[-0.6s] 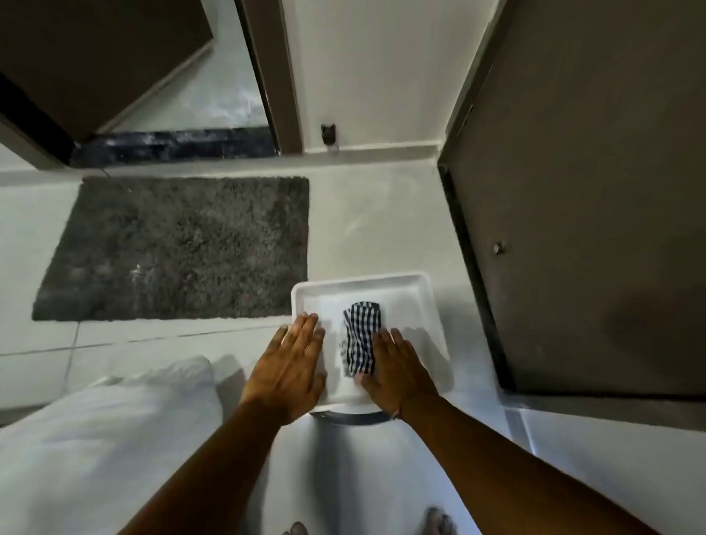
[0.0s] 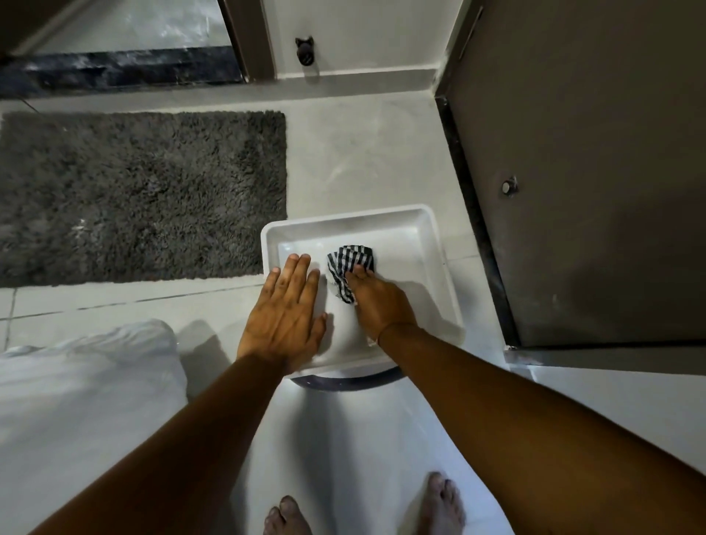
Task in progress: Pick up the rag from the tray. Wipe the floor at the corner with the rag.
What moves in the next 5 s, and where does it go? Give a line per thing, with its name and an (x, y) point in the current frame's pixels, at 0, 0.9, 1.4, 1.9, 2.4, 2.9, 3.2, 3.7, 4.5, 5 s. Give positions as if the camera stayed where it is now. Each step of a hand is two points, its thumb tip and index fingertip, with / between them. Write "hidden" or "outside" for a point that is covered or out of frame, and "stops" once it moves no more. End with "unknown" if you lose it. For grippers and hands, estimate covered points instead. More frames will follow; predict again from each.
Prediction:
black and white checkered rag: (350, 269) outside outside (545, 514) (535, 478) (521, 417) (522, 434) (506, 372) (546, 511) (545, 509)
left hand: (326, 309)/(312, 266) (486, 500)/(480, 457) (468, 492)/(463, 451) (470, 468)/(463, 427) (470, 455)/(464, 412) (470, 446)/(463, 403) (467, 443)/(458, 400) (467, 431)/(457, 386) (481, 477)/(474, 427) (478, 474)/(472, 422)
right hand: (362, 298)/(349, 268) outside outside outside/(535, 521) (518, 507)/(527, 480) (508, 452)/(513, 423) (523, 477)/(518, 442) (507, 411)/(503, 378) (526, 532)/(533, 502) (527, 530)/(537, 501)

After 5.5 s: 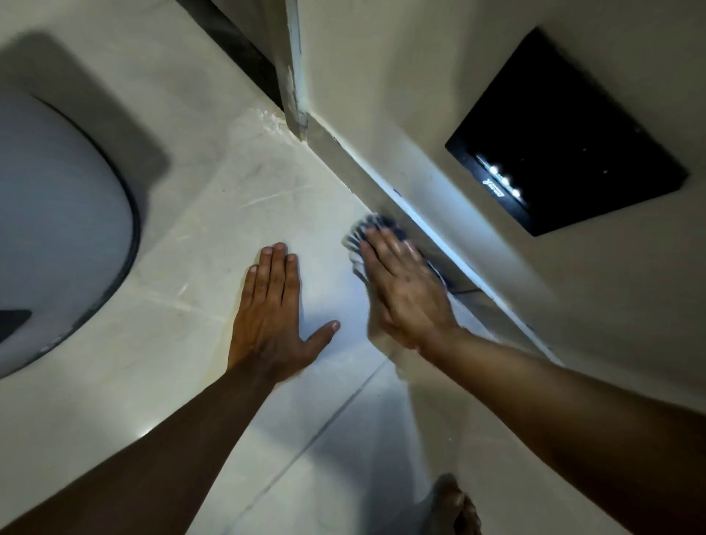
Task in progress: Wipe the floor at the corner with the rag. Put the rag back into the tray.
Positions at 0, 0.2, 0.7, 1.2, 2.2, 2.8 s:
black and white checkered rag: (378, 243) (387, 257) (372, 236) (318, 180) (16, 11) outside
left hand: (337, 318)/(288, 255) (328, 312)/(279, 251) (306, 289)/(253, 232) (318, 297)/(266, 239) unknown
right hand: (383, 281)/(372, 238) (395, 322)/(389, 273) (397, 292)/(373, 248) (355, 228)/(329, 197) (170, 111)/outside outside

